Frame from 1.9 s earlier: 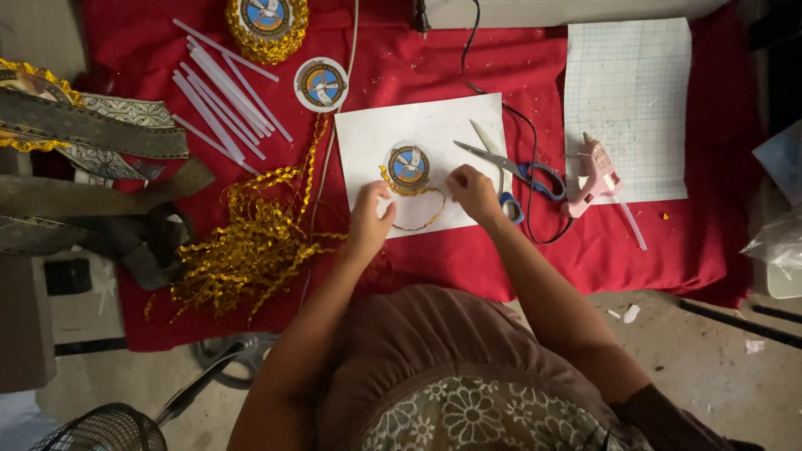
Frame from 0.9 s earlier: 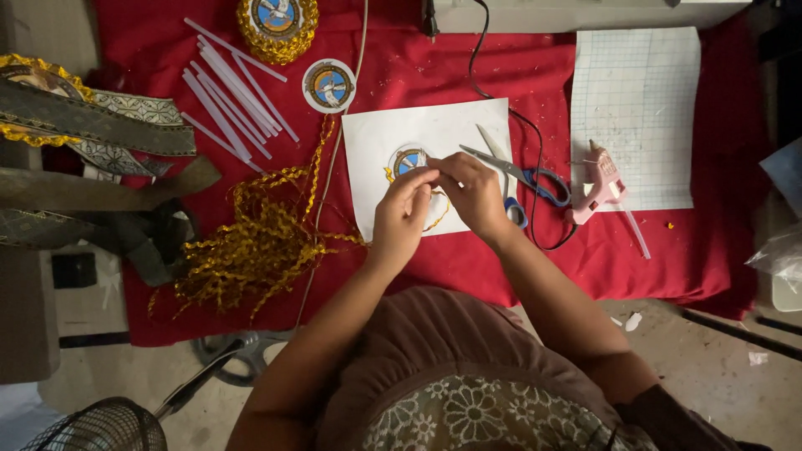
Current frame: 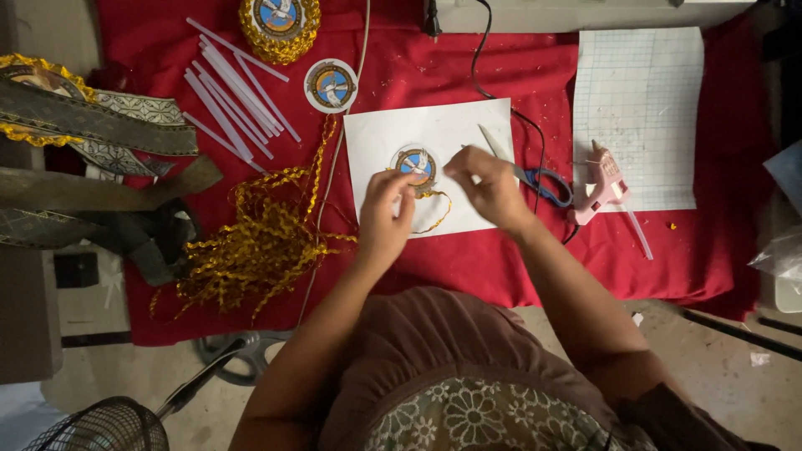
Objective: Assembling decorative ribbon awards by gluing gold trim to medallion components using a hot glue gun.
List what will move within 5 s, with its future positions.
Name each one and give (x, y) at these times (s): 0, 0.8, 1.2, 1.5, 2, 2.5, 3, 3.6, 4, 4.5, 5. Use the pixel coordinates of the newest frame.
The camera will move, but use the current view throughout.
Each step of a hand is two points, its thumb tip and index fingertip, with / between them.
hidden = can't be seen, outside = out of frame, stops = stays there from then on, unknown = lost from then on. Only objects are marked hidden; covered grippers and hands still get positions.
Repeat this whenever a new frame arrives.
gold trim strand: (442, 198) (421, 207) (399, 192) (401, 192) (424, 192) (434, 194) (434, 195) (432, 195) (420, 196) (410, 195) (406, 190)
pink hot glue gun: (606, 183) (606, 183) (606, 183) (606, 183) (610, 183) (628, 181) (634, 167) (643, 151) (649, 154) (622, 169) (467, 199)
left hand: (414, 190)/(420, 177) (439, 222)/(434, 222) (410, 211)/(405, 203) (399, 203)/(399, 194) (413, 205)/(409, 200) (413, 204)/(411, 199) (412, 204)/(410, 201) (412, 202)/(409, 199) (401, 199)/(408, 193) (414, 197)/(403, 194) (407, 191)/(403, 183)
right hand: (453, 174)/(449, 169) (417, 164)/(416, 139) (439, 154)/(438, 154) (439, 153)/(438, 148) (599, 202)/(596, 201) (605, 193)/(615, 205) (608, 181)/(635, 186) (622, 169)/(632, 167) (625, 176)/(631, 168) (599, 188)/(605, 173) (464, 208)/(462, 212)

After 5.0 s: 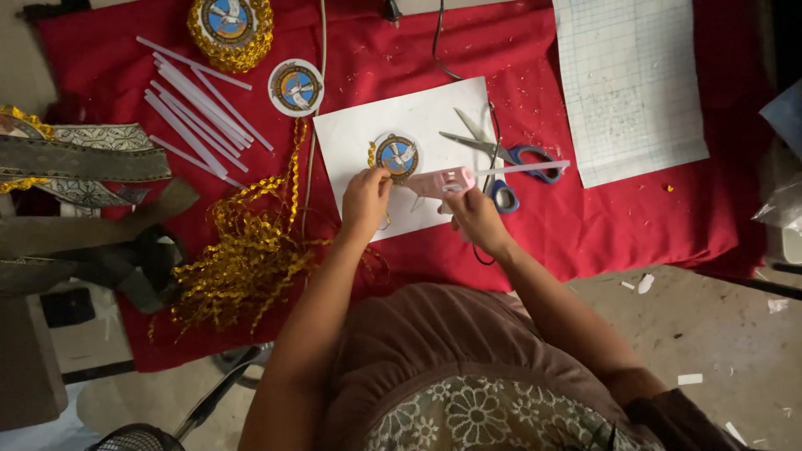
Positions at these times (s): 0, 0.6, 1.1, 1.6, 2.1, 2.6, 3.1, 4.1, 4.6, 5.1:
gold trim strand: (383, 183) (387, 182) (388, 180) (388, 180) (388, 180) (389, 182) (387, 182) (397, 180) (407, 193) (393, 185)
pink hot glue gun: (445, 184) (432, 179) (429, 177) (430, 177) (435, 177) (440, 177) (442, 177) (452, 177) (451, 179) (489, 170)
left hand: (390, 182)/(385, 175) (388, 181)/(384, 176) (388, 181)/(385, 174) (388, 181)/(385, 175) (389, 181)/(385, 175) (389, 181)/(384, 175) (388, 180)/(384, 174) (409, 188)/(395, 171) (511, 209)/(516, 190) (406, 198)/(415, 183)
right hand: (449, 193)/(448, 197) (437, 187)/(442, 193) (434, 187)/(442, 195) (435, 186)/(442, 195) (439, 185)/(447, 196) (444, 185)/(452, 198) (445, 184)/(453, 194) (460, 189)/(459, 188) (471, 213)/(474, 191) (498, 180)/(487, 184)

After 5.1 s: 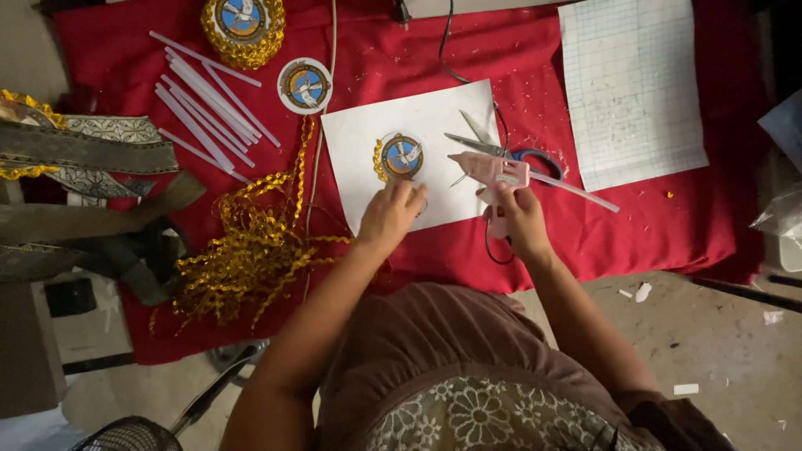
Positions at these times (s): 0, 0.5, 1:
gold trim strand: (397, 185) (410, 199) (383, 188)
pink hot glue gun: (494, 172) (481, 173) (448, 182)
left hand: (410, 199)/(420, 184) (401, 194)/(399, 191) (379, 177)/(376, 174)
right hand: (502, 183)/(491, 186) (489, 183)/(476, 187) (453, 190)/(451, 199)

